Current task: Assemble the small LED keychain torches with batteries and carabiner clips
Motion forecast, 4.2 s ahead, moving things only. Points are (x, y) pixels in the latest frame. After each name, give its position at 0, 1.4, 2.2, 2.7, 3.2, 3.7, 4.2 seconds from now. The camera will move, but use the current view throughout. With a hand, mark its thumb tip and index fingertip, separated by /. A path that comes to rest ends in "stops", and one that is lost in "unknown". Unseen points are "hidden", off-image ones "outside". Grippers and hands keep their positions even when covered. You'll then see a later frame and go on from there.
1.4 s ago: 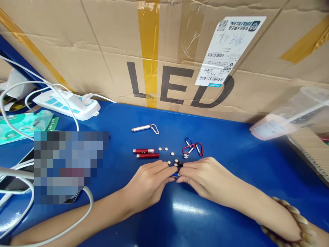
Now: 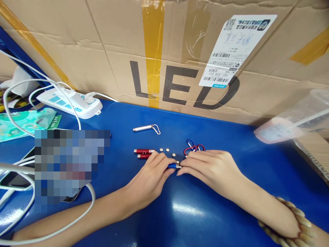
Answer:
blue torch body: (172, 166) (175, 173) (174, 169) (175, 173) (173, 175) (176, 180) (176, 184)
silver torch end cap: (178, 166) hidden (182, 170) (182, 174) (180, 176) (180, 180) (180, 184)
left hand: (172, 167)/(179, 166) (175, 174)/(182, 166) (171, 169)/(180, 164) (172, 173)/(180, 171) (175, 175)/(177, 177) (177, 180)/(177, 183) (177, 185)/(176, 187)
right hand: (180, 170)/(183, 167) (177, 171)/(182, 185) (191, 165)/(186, 171) (189, 169)/(186, 176) (186, 174)/(184, 177) (182, 177)/(185, 184) (182, 183)/(185, 192)

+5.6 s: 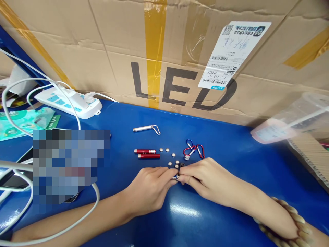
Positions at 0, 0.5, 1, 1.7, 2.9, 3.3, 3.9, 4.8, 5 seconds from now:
blue torch body: (174, 178) (175, 178) (175, 179) (175, 180) (171, 182) (163, 167) (167, 174) (168, 172) (171, 171)
silver torch end cap: (177, 178) (178, 178) (179, 178) (180, 179) (179, 177) (186, 113) stops
bunch of red and blue carabiner clips: (193, 150) (193, 150) (193, 150) (193, 150) (192, 150) (193, 152) (193, 159) stops
silver button battery: hidden hidden hidden hidden hidden (183, 138) (183, 138) (188, 142) (177, 165)
left hand: (176, 178)/(177, 181) (177, 180)/(178, 182) (177, 181)/(179, 182) (178, 182)/(180, 182) (175, 181)/(173, 187) (167, 164)/(166, 175) (170, 175)/(168, 181) (168, 170)/(173, 176) (172, 173)/(177, 175)
right hand: (178, 175)/(184, 188) (178, 175)/(185, 186) (178, 177)/(190, 187) (178, 182)/(190, 189) (191, 150)/(189, 152) (193, 153)/(190, 154) (198, 145)/(193, 142) (193, 145)/(188, 144) (185, 172)/(179, 169)

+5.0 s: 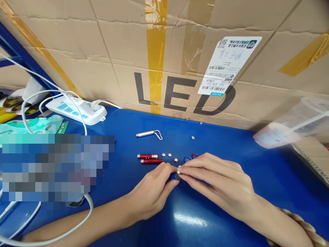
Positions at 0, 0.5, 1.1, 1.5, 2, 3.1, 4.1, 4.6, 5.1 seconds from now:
blue torch body: (174, 176) (171, 175) (172, 172) (170, 171) (171, 172) (175, 176) (173, 171) (170, 166) (171, 168)
silver button battery: (193, 138) (193, 138) (193, 138) (193, 138) (194, 142) hidden (192, 138) (178, 157) (175, 163)
left hand: (175, 178)/(179, 180) (173, 176)/(176, 181) (173, 175)/(176, 177) (168, 170)/(174, 175) (172, 172)/(174, 179) (179, 177)/(180, 178) (177, 173)/(178, 175) (174, 170)/(176, 171) (174, 171)/(176, 175)
right hand: (187, 178)/(181, 174) (182, 178)/(177, 177) (187, 163)/(184, 161) (197, 141)/(194, 140) (197, 142)/(196, 144) (200, 138)/(198, 136) (193, 140)/(193, 138) (179, 155)/(179, 157) (178, 171)/(177, 164)

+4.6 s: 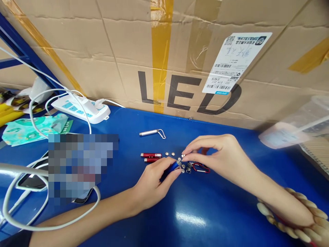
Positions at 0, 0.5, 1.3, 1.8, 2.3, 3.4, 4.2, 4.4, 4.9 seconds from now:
blue torch body: (175, 165) (175, 167) (175, 170) (176, 172) (177, 175) (179, 181) (179, 179) stops
silver torch end cap: (191, 119) (191, 119) (192, 121) (197, 121) (195, 132) (193, 139) (202, 139) (200, 155) (192, 112)
left hand: (179, 169)/(181, 170) (179, 170)/(180, 175) (180, 173)/(180, 177) (181, 174)/(181, 178) (182, 177)/(182, 182) (184, 184)/(185, 187) (184, 183)/(183, 186) stops
right hand: (184, 154)/(184, 156) (183, 170)/(182, 163) (194, 123)/(193, 124) (199, 122)/(198, 121) (197, 134)/(194, 132) (192, 141)/(191, 139) (201, 140)/(196, 140) (198, 157)/(195, 155) (188, 115)/(186, 114)

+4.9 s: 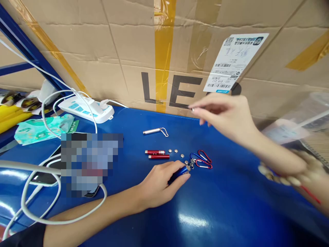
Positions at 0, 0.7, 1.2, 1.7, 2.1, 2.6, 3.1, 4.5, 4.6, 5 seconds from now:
blue torch body: (181, 171) (181, 173) (180, 173) (178, 168) (180, 168) (183, 173) (181, 170) (179, 163) (180, 165) (180, 170)
silver torch end cap: (194, 108) (194, 126) (195, 143) (189, 160) (187, 166) (189, 172) (186, 169) (184, 162) (185, 164) (187, 169)
left hand: (187, 174)/(186, 179) (186, 176)/(185, 181) (186, 175)/(185, 179) (184, 171)/(187, 170) (182, 169)/(188, 168) (184, 174)/(187, 176) (181, 172)/(184, 173) (178, 166)/(187, 162) (179, 167)/(188, 162) (180, 172)/(186, 172)
right hand: (191, 111)/(189, 111) outside (190, 143)/(187, 139) (189, 158)/(186, 161) (186, 166)/(191, 170) (187, 174)/(193, 174) (187, 164)/(190, 176) (194, 160)/(192, 165) (195, 160)/(193, 165) (197, 161)/(193, 170)

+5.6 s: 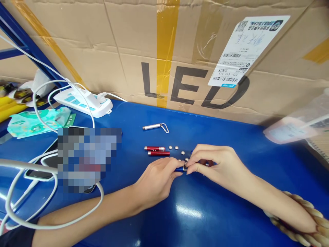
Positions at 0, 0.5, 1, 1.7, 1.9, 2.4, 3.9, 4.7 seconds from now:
blue torch body: (179, 169) (178, 165) (181, 172) (183, 175) (183, 175) (176, 166) (179, 190) (180, 165)
left hand: (179, 169)/(185, 170) (181, 167)/(188, 163) (182, 172)/(182, 177) (181, 176)/(181, 183) (181, 175)/(180, 182) (179, 168)/(185, 167) (183, 176)/(178, 190) (180, 166)/(188, 157)
right hand: (186, 165)/(188, 170) (185, 164)/(189, 167) (193, 165)/(191, 175) (192, 169)/(192, 179) (188, 170)/(191, 184) (184, 162)/(190, 174) (180, 187)/(189, 207) (184, 164)/(186, 166)

